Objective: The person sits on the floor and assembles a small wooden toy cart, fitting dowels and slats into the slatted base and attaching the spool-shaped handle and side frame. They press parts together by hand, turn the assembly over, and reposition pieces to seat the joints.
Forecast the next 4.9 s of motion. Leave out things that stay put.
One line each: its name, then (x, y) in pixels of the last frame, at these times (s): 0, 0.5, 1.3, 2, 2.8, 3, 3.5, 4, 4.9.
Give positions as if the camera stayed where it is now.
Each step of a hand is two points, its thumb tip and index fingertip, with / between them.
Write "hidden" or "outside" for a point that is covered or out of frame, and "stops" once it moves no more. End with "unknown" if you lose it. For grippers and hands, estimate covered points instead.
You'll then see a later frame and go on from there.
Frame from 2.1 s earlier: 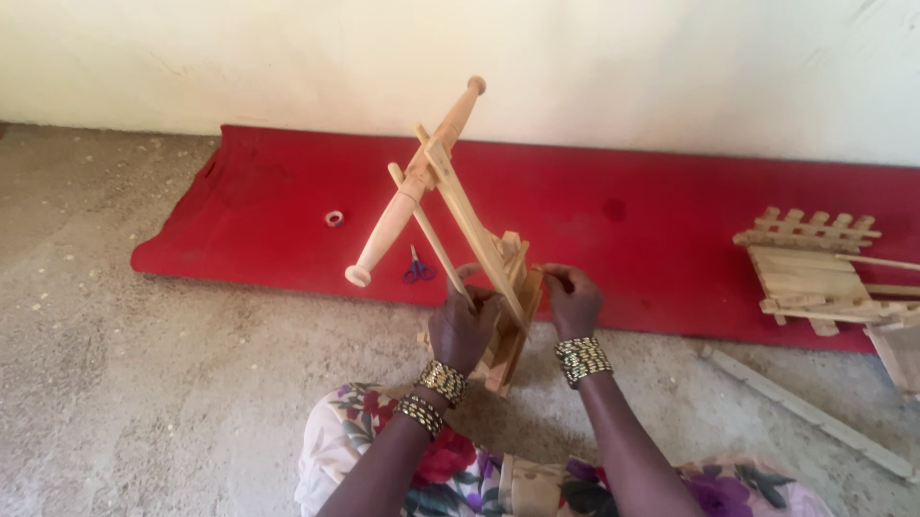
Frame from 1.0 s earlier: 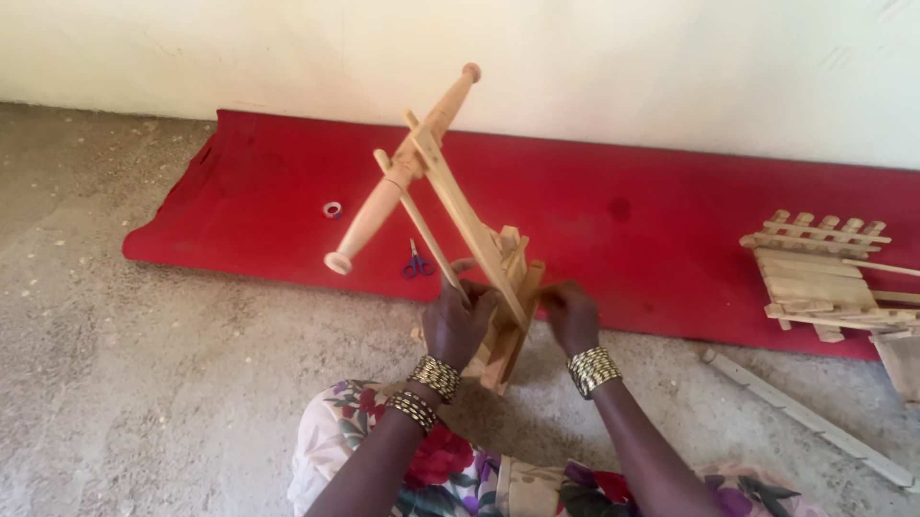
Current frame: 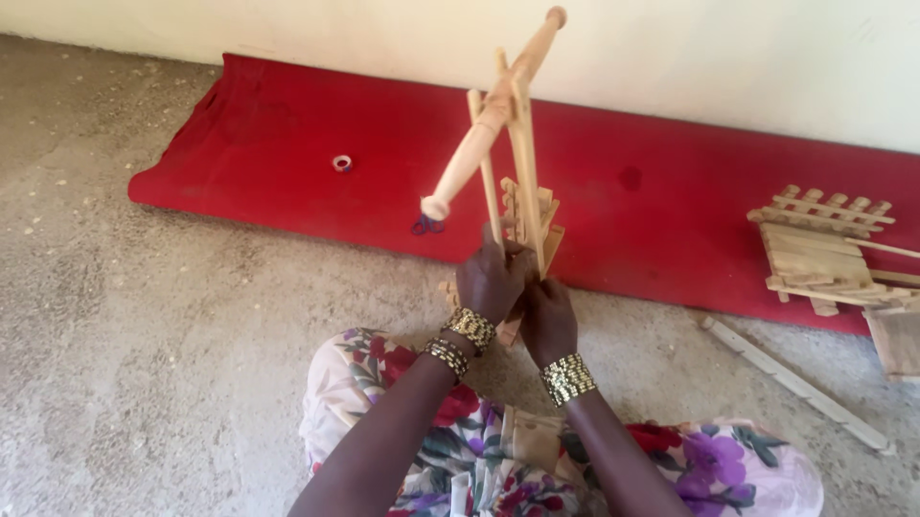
wooden toy cart with spool-shaped handle: (525, 208) (555, 209) (559, 202) (562, 214) (565, 214) (565, 211) (560, 210) (553, 216) (485, 203)
left hand: (528, 251)/(511, 224) (527, 268)/(513, 263) (502, 272)/(499, 256) (495, 269)/(490, 237) (521, 268)/(528, 261) (519, 272)/(528, 261) (545, 290)/(524, 265) (545, 288)/(525, 280) (491, 251)/(469, 256)
right hand: (525, 305)/(520, 303) (541, 308)/(541, 307) (536, 275)/(530, 265) (492, 273)/(492, 273) (569, 261)/(572, 265) (559, 272)/(565, 264) (556, 263)/(566, 259) (556, 295)/(565, 293) (528, 291)/(530, 283)

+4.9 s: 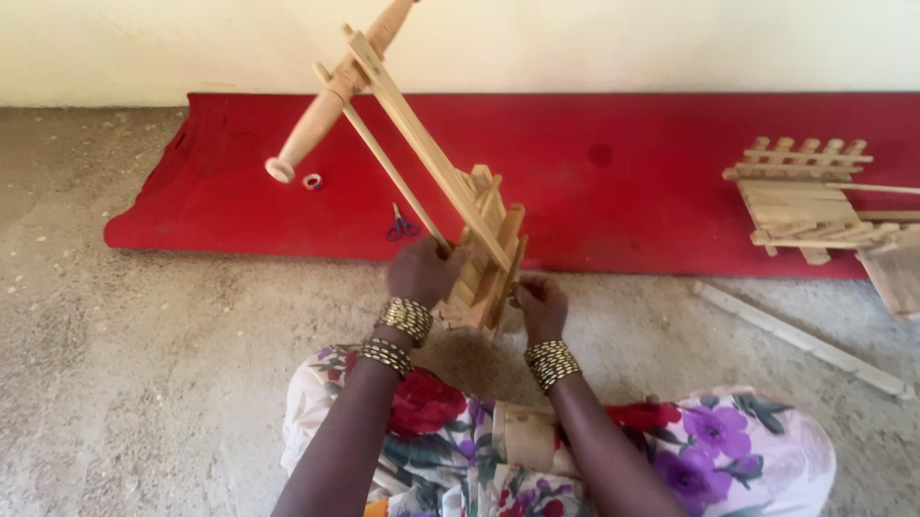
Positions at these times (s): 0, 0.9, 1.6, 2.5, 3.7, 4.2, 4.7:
wooden toy cart with spool-shaped handle: (460, 204) (457, 218) (453, 208) (453, 216) (468, 213) (481, 196) (519, 187)
left hand: (469, 250)/(449, 258) (471, 265)/(444, 267) (471, 254)/(445, 259) (469, 263)/(443, 270) (482, 257)/(458, 266) (486, 235)/(478, 237) (505, 223)/(504, 234)
right hand: (518, 287)/(519, 279) (519, 280)/(516, 276) (515, 307)/(515, 300) (505, 273)/(513, 266) (510, 314)/(515, 312) (507, 262)/(509, 255) (518, 212)/(517, 206)

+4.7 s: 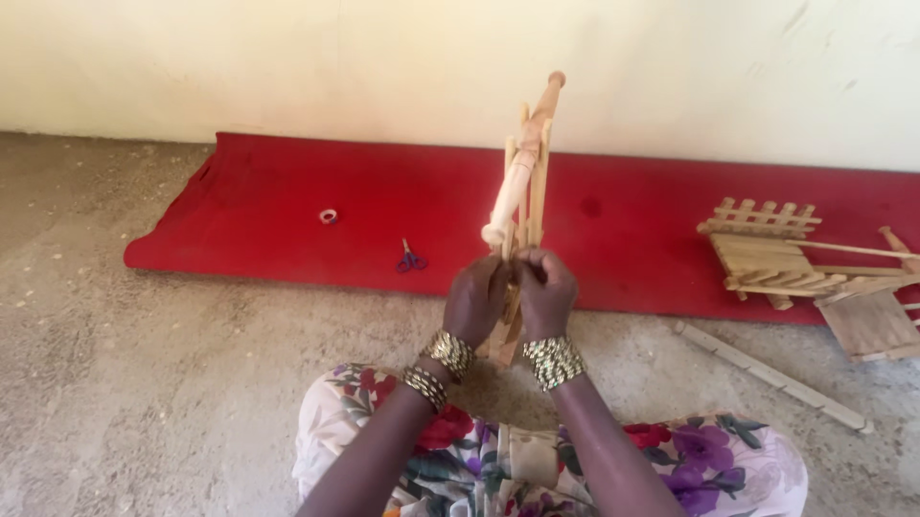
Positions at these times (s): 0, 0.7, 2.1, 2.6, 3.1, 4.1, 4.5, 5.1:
left hand: (507, 266)/(505, 276) (499, 296)/(490, 275) (540, 212)/(508, 175) (501, 230)/(501, 219) (530, 203)/(521, 176) (536, 225)/(519, 213) (538, 194)/(519, 144) (520, 243)/(522, 233)
right hand: (519, 256)/(518, 251) (509, 291)/(507, 294) (550, 216)/(552, 215) (503, 264)/(505, 267) (519, 224)/(520, 224) (537, 251)/(534, 248) (539, 157)/(536, 156) (533, 213)/(535, 216)

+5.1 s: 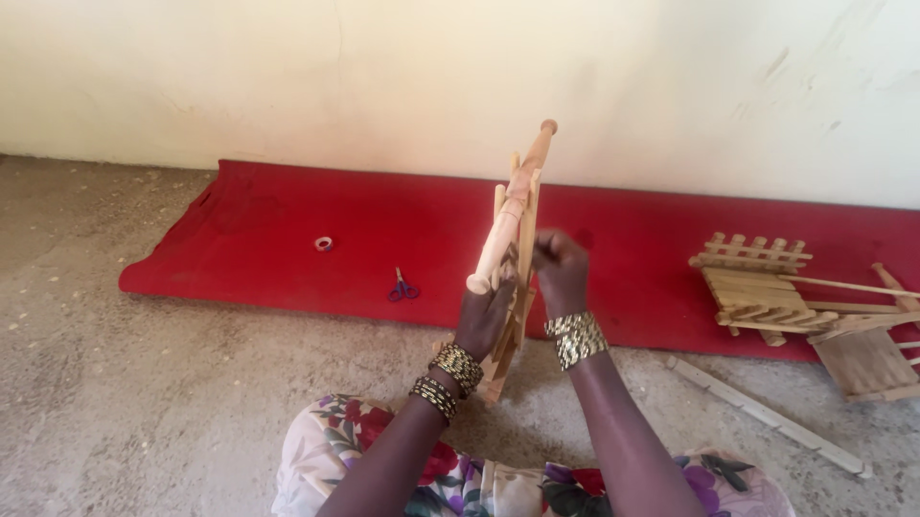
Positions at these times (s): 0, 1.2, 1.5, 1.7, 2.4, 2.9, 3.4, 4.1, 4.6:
wooden toy cart with spool-shaped handle: (510, 273) (504, 274) (479, 272) (461, 267) (447, 279) (465, 283) (472, 284) (475, 287) (466, 283)
left hand: (512, 275)/(516, 265) (509, 339)/(481, 316) (482, 322)/(456, 317) (472, 318)/(446, 316) (456, 318)/(401, 284) (494, 313)/(444, 291) (498, 313)/(455, 286) (494, 318)/(455, 276) (481, 370)/(482, 336)
right hand: (526, 245)/(529, 248) (519, 315)/(522, 316) (485, 310)/(484, 306) (483, 308)/(484, 301) (489, 315)/(486, 303) (503, 338)/(505, 326) (511, 336)/(515, 332) (506, 326)/(510, 323) (508, 329)/(511, 324)

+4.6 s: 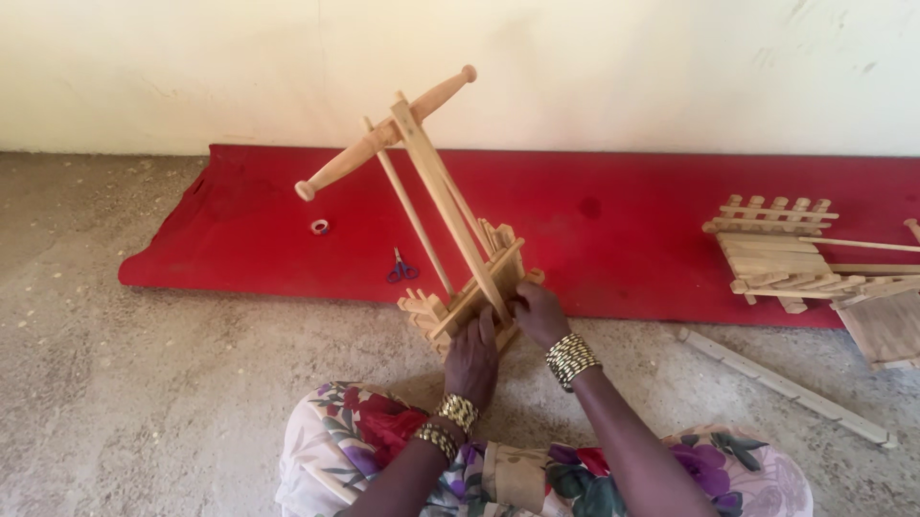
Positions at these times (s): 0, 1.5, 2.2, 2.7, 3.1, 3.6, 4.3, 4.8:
left hand: (488, 346)/(487, 312) (482, 350)/(488, 334) (476, 337)/(482, 325) (475, 337)/(478, 307) (485, 334)/(487, 307) (488, 331)/(493, 313) (494, 307)/(482, 310) (500, 306)/(486, 318)
right hand: (514, 303)/(517, 298) (539, 296)/(531, 295) (533, 280)/(527, 276) (488, 294)/(487, 291) (505, 303)/(505, 301) (500, 278)/(501, 282) (500, 331)/(496, 324) (469, 359)/(470, 359)

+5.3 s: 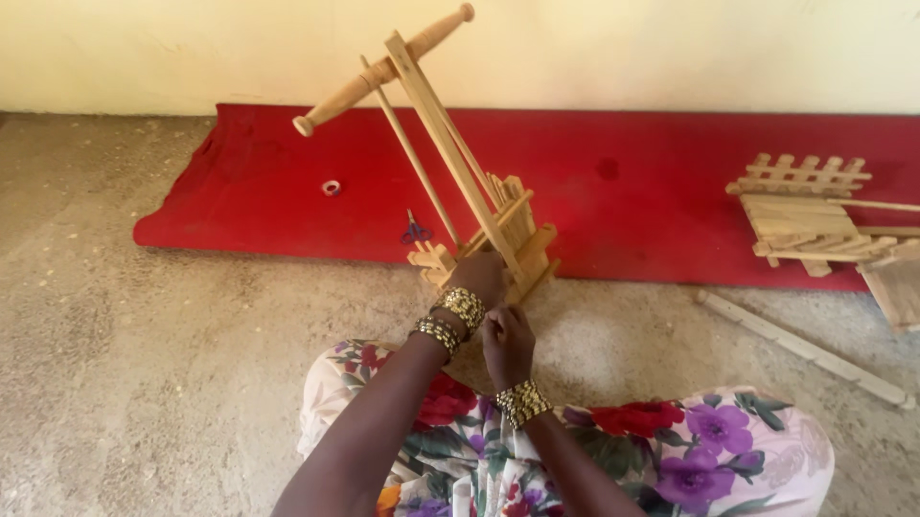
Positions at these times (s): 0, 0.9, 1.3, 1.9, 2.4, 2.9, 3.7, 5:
wooden toy cart with spool-shaped handle: (479, 211) (498, 225) (504, 216) (524, 235) (525, 225) (519, 230) (525, 221) (533, 230)
left hand: (506, 276)/(495, 278) (528, 303)/(518, 292) (521, 295)/(516, 274) (518, 211)/(494, 198) (528, 137)/(525, 89) (531, 150)/(538, 110) (523, 152)/(528, 128) (545, 151)/(551, 145)
right hand: (491, 318)/(493, 320) (528, 302)/(535, 300) (536, 311)/(539, 302) (549, 229)/(550, 223) (555, 136)/(557, 131) (532, 191)/(526, 176) (517, 220)/(514, 212) (562, 154)/(570, 153)

